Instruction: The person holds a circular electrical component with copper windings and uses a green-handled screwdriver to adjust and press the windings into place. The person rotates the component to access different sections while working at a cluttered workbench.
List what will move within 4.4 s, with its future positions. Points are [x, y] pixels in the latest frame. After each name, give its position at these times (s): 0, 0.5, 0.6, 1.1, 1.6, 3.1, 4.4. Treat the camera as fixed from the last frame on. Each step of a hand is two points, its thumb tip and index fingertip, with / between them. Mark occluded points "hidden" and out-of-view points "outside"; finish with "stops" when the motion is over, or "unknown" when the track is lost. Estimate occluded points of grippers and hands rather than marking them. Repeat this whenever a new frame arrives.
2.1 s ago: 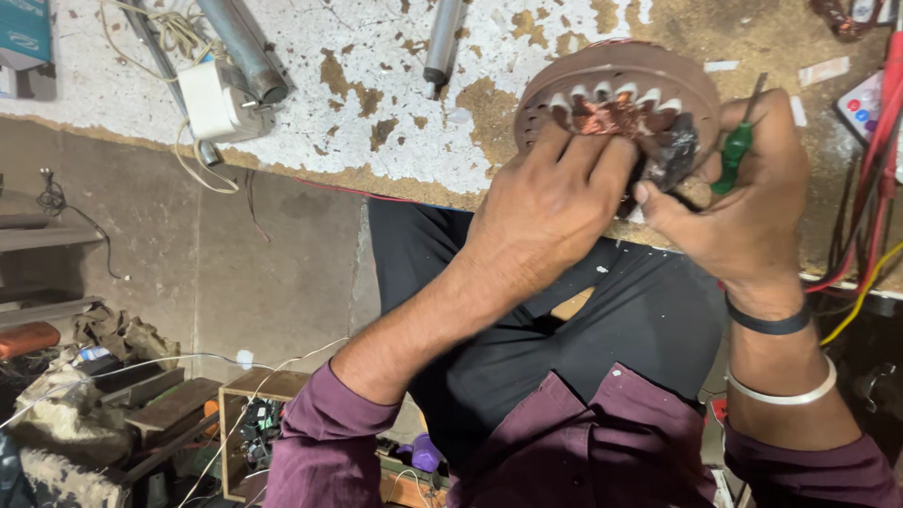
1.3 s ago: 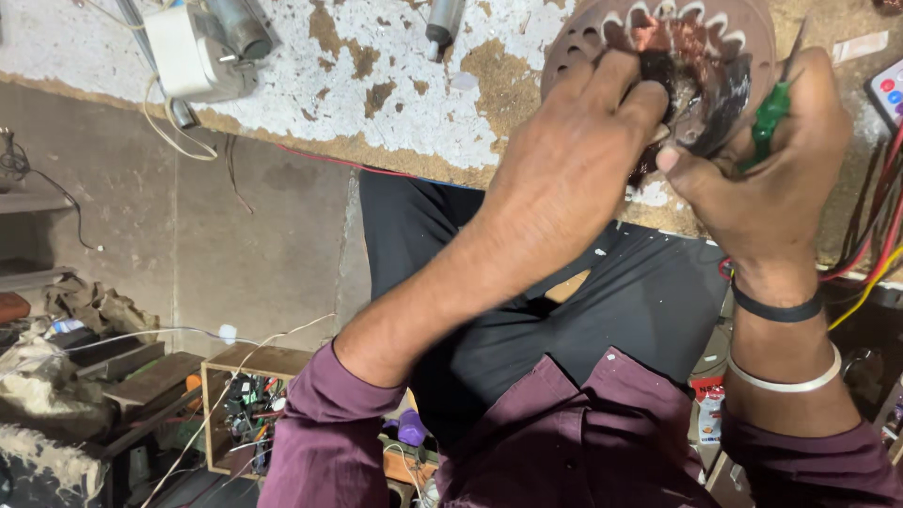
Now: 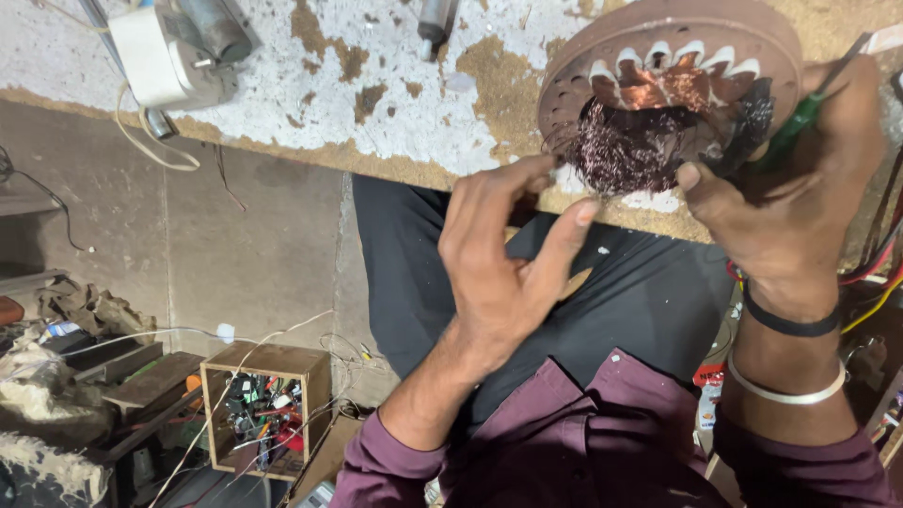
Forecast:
round motor stator with copper windings: [669, 96] [654, 121] [657, 122] [675, 73] [665, 92] [672, 112] [663, 101]
green-handled screwdriver: [807, 107] [791, 115] [797, 90] [778, 110] [781, 92] [800, 82] [774, 84]
left hand: [606, 207]/[549, 161] [659, 208]/[622, 183] [656, 211]/[637, 191] [585, 204]/[533, 149] [602, 120]/[560, 41] [619, 145]/[575, 62] [656, 153]/[638, 120]
right hand: [681, 172]/[769, 125] [679, 170]/[753, 127] [687, 173]/[753, 123] [700, 142]/[750, 92] [619, 186]/[767, 72] [764, 126]/[742, 47] [690, 132]/[745, 48]

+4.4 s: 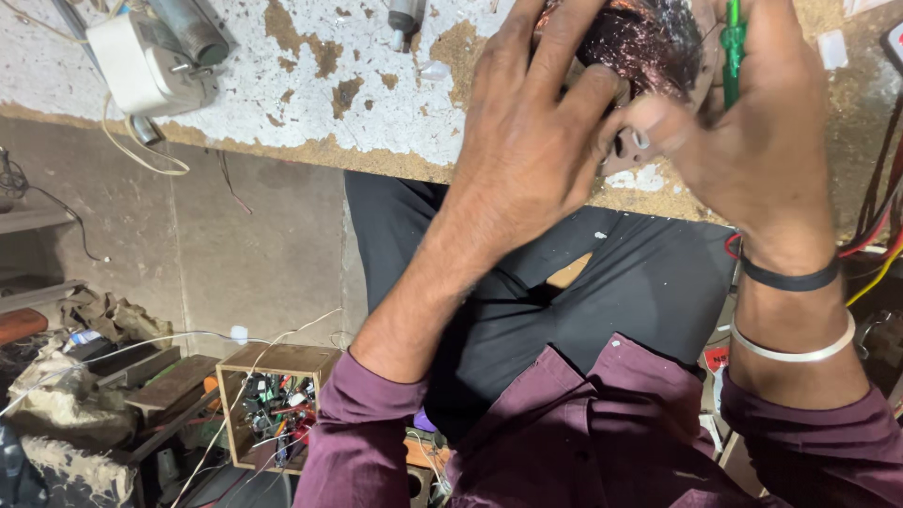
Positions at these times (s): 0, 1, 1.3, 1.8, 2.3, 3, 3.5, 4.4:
round motor stator with copper windings: [628, 63] [630, 71] [640, 67] [602, 69] [616, 57] [611, 64] [602, 79] [595, 73]
green-handled screwdriver: [734, 35] [742, 44] [753, 45] [755, 36] [767, 51] [736, 143] [717, 119] [738, 113]
left hand: [626, 118]/[606, 86] [637, 175]/[604, 145] [625, 184]/[619, 143] [623, 163]/[612, 155] [631, 174]/[655, 153] [629, 176]/[640, 158] [605, 92]/outside [638, 167]/[629, 94]
right hand: [652, 91]/[706, 3] [655, 95]/outside [650, 100]/[712, 25] [637, 98]/[711, 41] [685, 86]/[714, 95] [687, 158]/[711, 148] [666, 126]/[689, 129] [654, 151]/[693, 64]

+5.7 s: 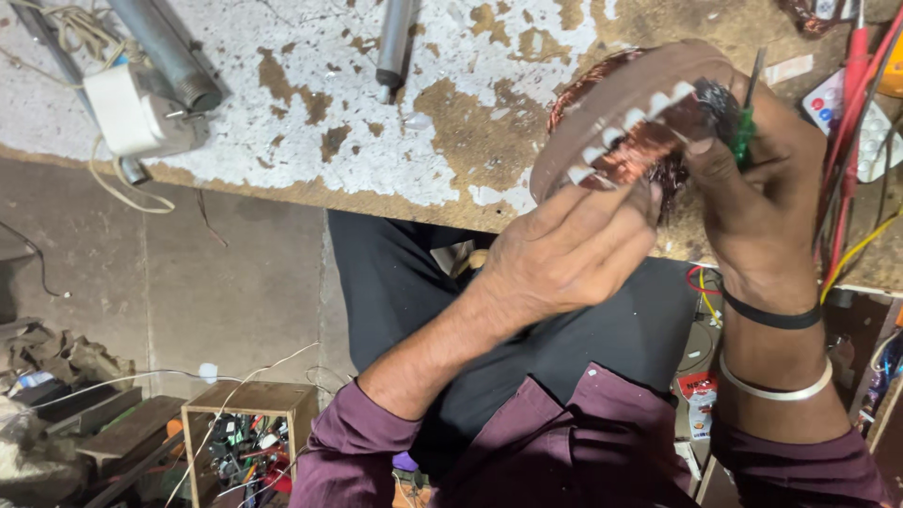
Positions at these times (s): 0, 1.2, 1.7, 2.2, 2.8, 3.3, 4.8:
round motor stator with copper windings: [642, 124] [680, 175] [694, 179] [686, 195] [668, 204] [660, 201] [635, 171]
green-handled screwdriver: [745, 120] [741, 69] [770, 67] [764, 107] [757, 114] [741, 104] hidden
left hand: [634, 223]/[647, 204] [692, 310]/[730, 224] [615, 245]/[576, 243] [602, 217]/[636, 204] [631, 301]/[576, 185] [631, 309]/[577, 107] [618, 292]/[541, 92]
right hand: [689, 133]/[677, 82] [700, 141]/[698, 113] [709, 121]/[709, 112] [711, 133]/[712, 135] [684, 151]/[716, 135] [673, 139]/[725, 108] [668, 160]/[658, 144]

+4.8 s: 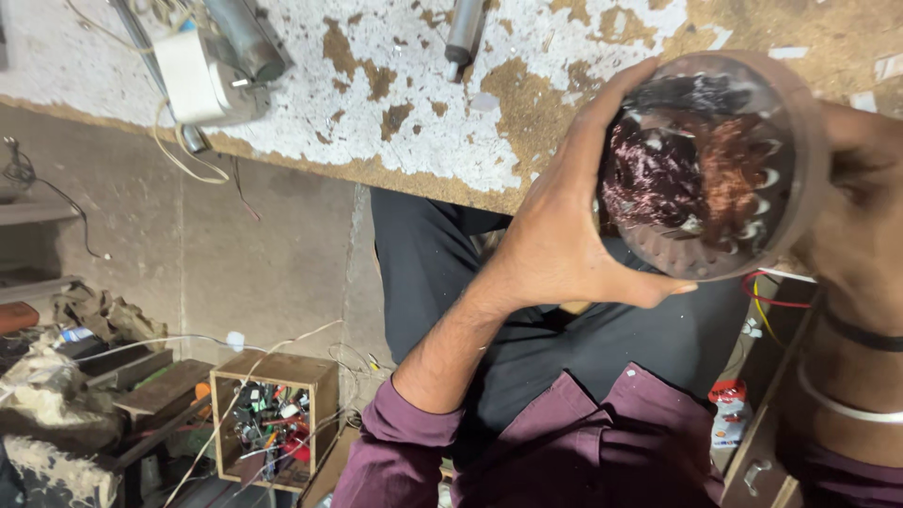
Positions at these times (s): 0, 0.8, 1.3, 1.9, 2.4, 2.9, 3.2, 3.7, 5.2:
round motor stator with copper windings: [713, 167] [713, 165] [729, 169] [701, 173] [708, 166] [709, 168] [705, 164] [702, 163] [688, 154]
left hand: [686, 290]/[627, 78] [683, 282]/[626, 76] [687, 294]/[637, 80] [712, 297]/[614, 76] [713, 297]/[610, 80] [716, 294]/[611, 81] [716, 293]/[611, 81] [712, 292]/[605, 81] [715, 288]/[574, 80]
right hand: [744, 158]/[733, 141] [698, 183]/[717, 114] [691, 156]/[694, 93] [664, 175]/[680, 97] [652, 164]/[667, 90] [651, 159]/[686, 79] [650, 164]/[687, 81] [641, 142]/[675, 74] [657, 162]/[670, 74]

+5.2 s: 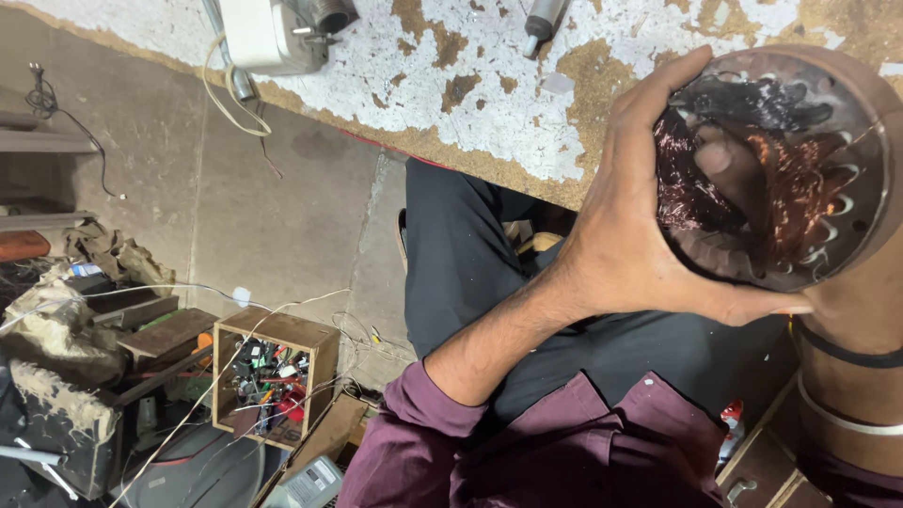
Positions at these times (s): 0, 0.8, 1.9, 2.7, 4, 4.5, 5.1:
round motor stator with copper windings: [776, 169] [777, 179] [770, 172] [768, 179] [765, 170] [756, 173] [737, 144]
left hand: [781, 312]/[669, 77] [761, 317]/[686, 79] [770, 310]/[667, 75] [756, 315]/[674, 78] [764, 314]/[649, 87] [769, 309]/[649, 83] [766, 272]/[627, 61]
right hand: [738, 174]/[761, 83] [769, 147]/[760, 73] outside/[764, 74] [727, 162]/[735, 108] [758, 176]/[793, 149] [785, 218]/[806, 158] [735, 249]/[760, 172]

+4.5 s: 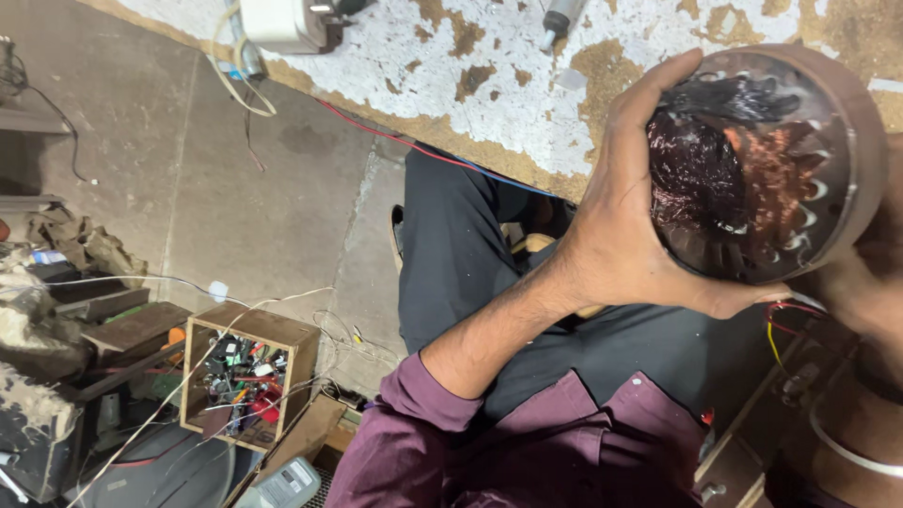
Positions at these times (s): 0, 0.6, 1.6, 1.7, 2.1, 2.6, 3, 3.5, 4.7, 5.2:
round motor stator with copper windings: [765, 164] [747, 137] [765, 144] [766, 145] [755, 151] [754, 149] [759, 146] [765, 146] [756, 145] [753, 166]
green-handled screwdriver: hidden hidden [730, 121] [730, 124] [867, 130] [865, 145] hidden hidden hidden [808, 55]
left hand: [768, 297]/[669, 73] [766, 262]/[647, 52] [760, 271]/[673, 53] [765, 270]/[677, 55] [757, 276]/[677, 58] [761, 274]/[671, 59] [765, 273]/[670, 56] [767, 271]/[673, 57] [760, 273]/[664, 61] [755, 284]/[677, 71]
right hand: [779, 217]/[799, 162] [732, 244]/[759, 171] [758, 171]/[783, 133] [757, 176]/[781, 136] [791, 155]/[810, 111] [771, 153]/[809, 117] [770, 155]/[811, 123] [761, 170]/[792, 142] [828, 163]/[831, 148] [766, 174]/[734, 90]

